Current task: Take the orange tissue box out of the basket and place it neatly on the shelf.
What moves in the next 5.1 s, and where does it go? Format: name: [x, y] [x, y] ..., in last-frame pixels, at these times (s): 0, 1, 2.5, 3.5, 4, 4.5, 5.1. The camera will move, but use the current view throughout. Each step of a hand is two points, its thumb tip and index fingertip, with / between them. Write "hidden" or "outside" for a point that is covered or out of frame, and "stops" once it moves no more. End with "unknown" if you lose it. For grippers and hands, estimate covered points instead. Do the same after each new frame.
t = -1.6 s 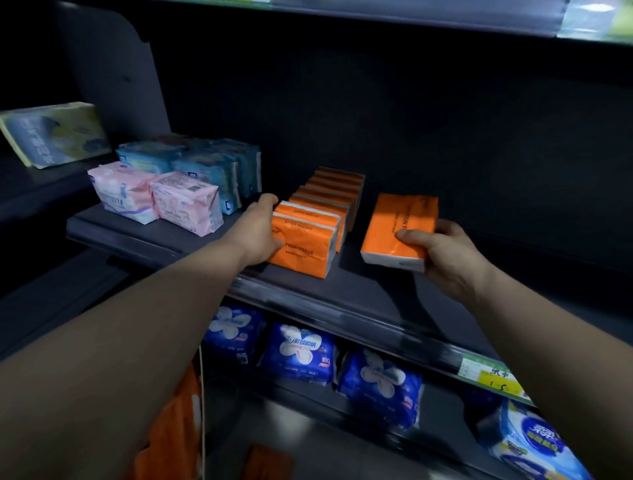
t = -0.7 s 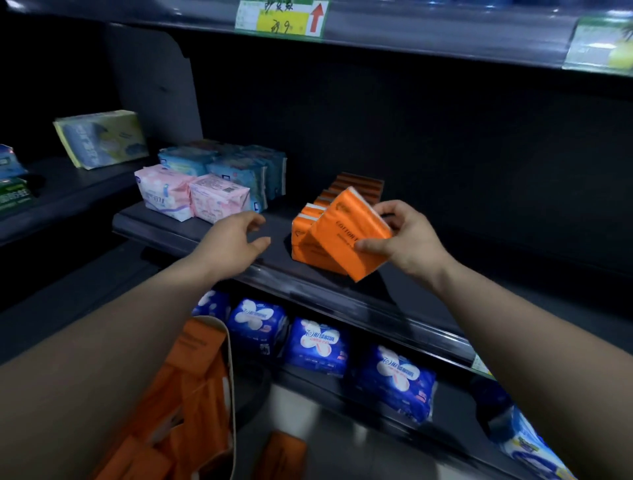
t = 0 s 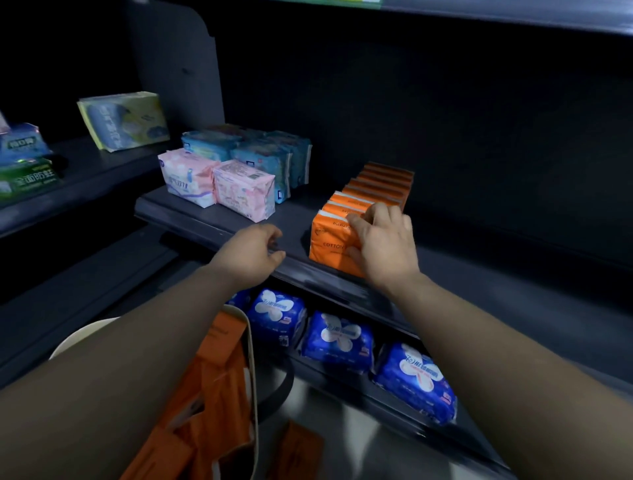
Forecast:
orange tissue pack: [336, 242] [349, 252] stops
orange tissue pack: hidden [81, 437] [173, 314] [467, 215] [464, 210] [462, 206] [464, 186]
orange tissue pack: hidden [240, 398] [314, 285] [538, 226] [531, 231] [512, 234] [431, 216]
left hand: [283, 249]/[280, 229] [77, 456]/[70, 433] [169, 329]/[168, 296] [457, 206]/[449, 185] unknown
right hand: [348, 245]/[350, 209] [208, 397]/[212, 357] [315, 312]/[321, 286] [586, 231]/[590, 213] [567, 232]/[574, 213] [547, 233]/[551, 210] [474, 207]/[470, 186]

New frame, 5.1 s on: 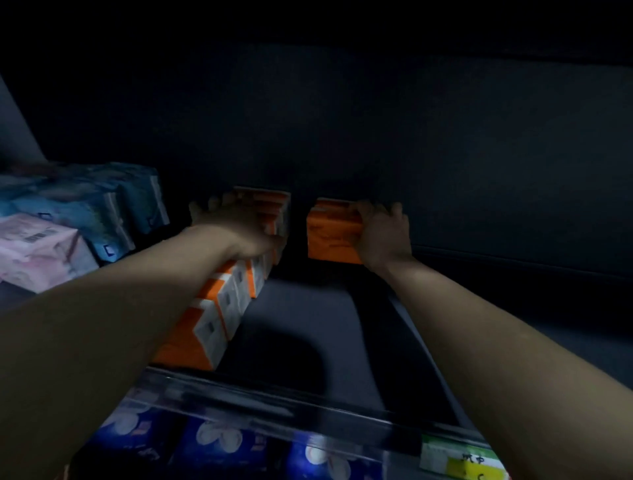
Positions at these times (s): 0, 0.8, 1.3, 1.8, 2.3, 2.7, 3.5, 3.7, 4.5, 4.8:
orange tissue pack: [335, 235] [336, 235] [337, 235] [343, 223] stops
orange tissue pack: outside outside outside outside outside outside outside outside outside [179, 300]
orange tissue pack: outside outside outside outside outside outside outside outside [198, 314] [373, 260]
left hand: [286, 237]/[249, 193] [278, 251]/[232, 208] [274, 245]/[234, 202] [123, 310]/[122, 259] outside outside outside outside outside [189, 261]/[155, 266]
right hand: [359, 227]/[351, 201] [344, 235]/[368, 200] [358, 232]/[366, 201] [248, 295]/[252, 234] outside outside outside/[22, 446] outside [200, 328]/[233, 294] [377, 269]/[399, 250]

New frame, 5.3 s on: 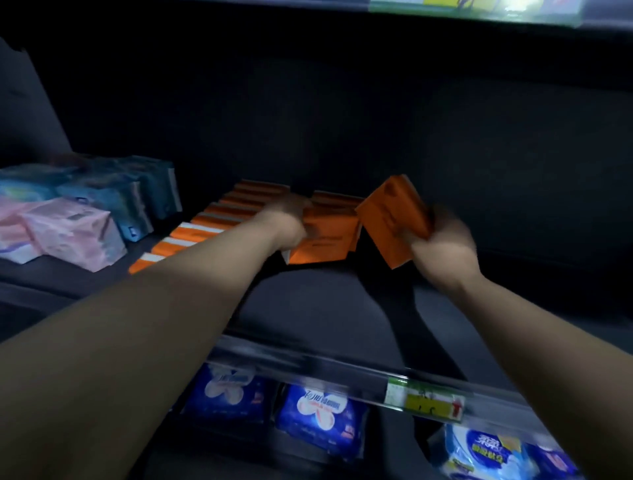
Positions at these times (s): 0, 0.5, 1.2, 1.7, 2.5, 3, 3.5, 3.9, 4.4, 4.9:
orange tissue pack: [322, 236] [331, 237] [332, 216] stops
orange tissue pack: [395, 221] [400, 224] [325, 247] [322, 249] [329, 234] stops
orange tissue pack: outside outside outside outside outside outside outside outside outside [52, 430]
left hand: [319, 228]/[311, 200] [307, 219]/[307, 198] [288, 211]/[257, 197] [275, 215]/[264, 211] [67, 305]/[70, 280] outside outside outside outside outside
right hand: [401, 224]/[414, 212] [408, 229]/[418, 207] [330, 248]/[337, 215] [330, 251]/[341, 216] [172, 333]/[182, 278] outside/[6, 437] outside/[6, 471] outside outside [78, 386]/[88, 378]

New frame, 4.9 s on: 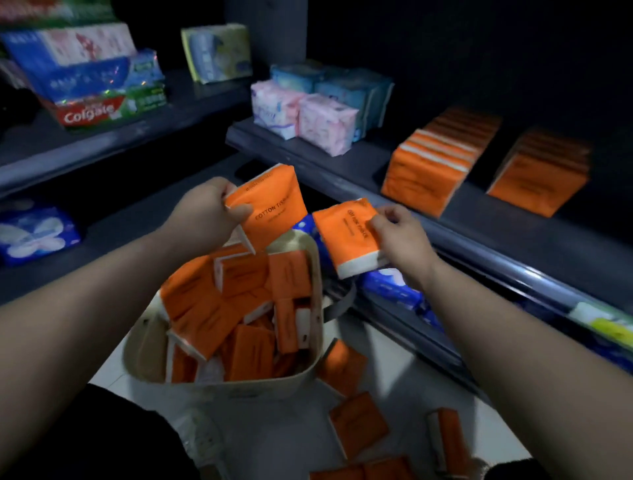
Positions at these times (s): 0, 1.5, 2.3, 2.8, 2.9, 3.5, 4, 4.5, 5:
orange tissue pack: [267, 207] [528, 192] [539, 167] stops
orange tissue pack: [350, 237] outside [519, 196] [504, 200] [507, 199] [525, 192] stops
orange tissue pack: [205, 325] [205, 325] [205, 325] [205, 325] [205, 325] [205, 325] [214, 325] [206, 287] [204, 275]
left hand: [252, 207]/[239, 204] [517, 170]/[518, 147] [473, 155]/[459, 156] [474, 151]/[466, 146] [471, 149]/[466, 141] [258, 261]/[248, 258] [204, 333]/[192, 315] [195, 304]/[187, 278] [197, 279]/[185, 265]
right hand: [368, 216]/[368, 216] outside [541, 203]/[549, 167] [528, 200]/[543, 166] [528, 198]/[545, 161] [350, 252]/[349, 228] [283, 287]/[282, 266] [269, 313]/[288, 299] [273, 310]/[293, 305]

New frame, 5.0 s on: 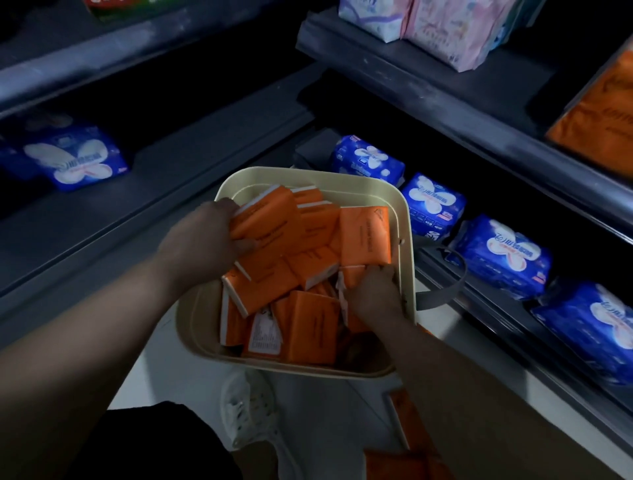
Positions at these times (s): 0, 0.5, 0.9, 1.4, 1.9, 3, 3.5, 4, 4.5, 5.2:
orange tissue pack: [266, 230] [336, 156] outside hidden outside outside outside outside outside hidden
orange tissue pack: [354, 297] [460, 194] outside outside outside outside outside outside outside outside
left hand: [259, 238]/[245, 217] [307, 177]/[281, 156] [629, 113]/[593, 72] outside outside outside outside outside [539, 156]/[523, 126] [233, 244]/[227, 232]
right hand: [342, 279]/[365, 274] [487, 218]/[479, 180] outside outside outside unknown

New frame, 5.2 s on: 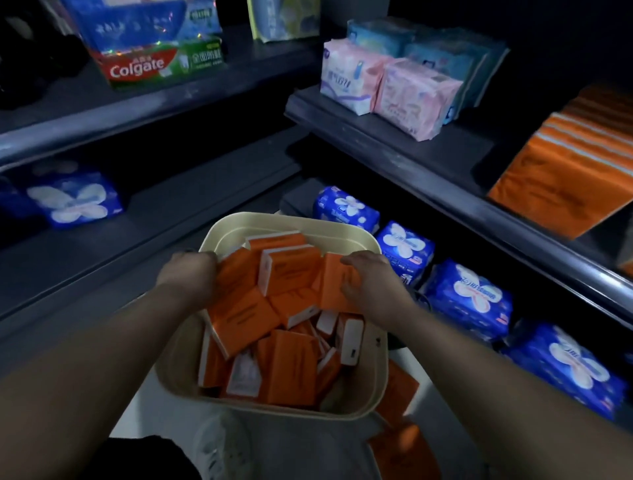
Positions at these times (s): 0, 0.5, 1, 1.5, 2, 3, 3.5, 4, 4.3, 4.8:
orange tissue pack: [233, 279] [238, 247] [239, 236] [458, 180] hidden outside outside outside outside hidden
orange tissue pack: [340, 283] [339, 281] [338, 279] [590, 226] outside outside outside outside outside outside
left hand: [218, 283]/[213, 272] [233, 250]/[224, 232] [235, 240]/[223, 220] [405, 177]/[391, 153] outside outside outside outside outside outside
right hand: [345, 281]/[340, 256] [340, 274]/[345, 242] [344, 282]/[341, 258] [559, 231]/[611, 148] outside outside outside outside outside outside

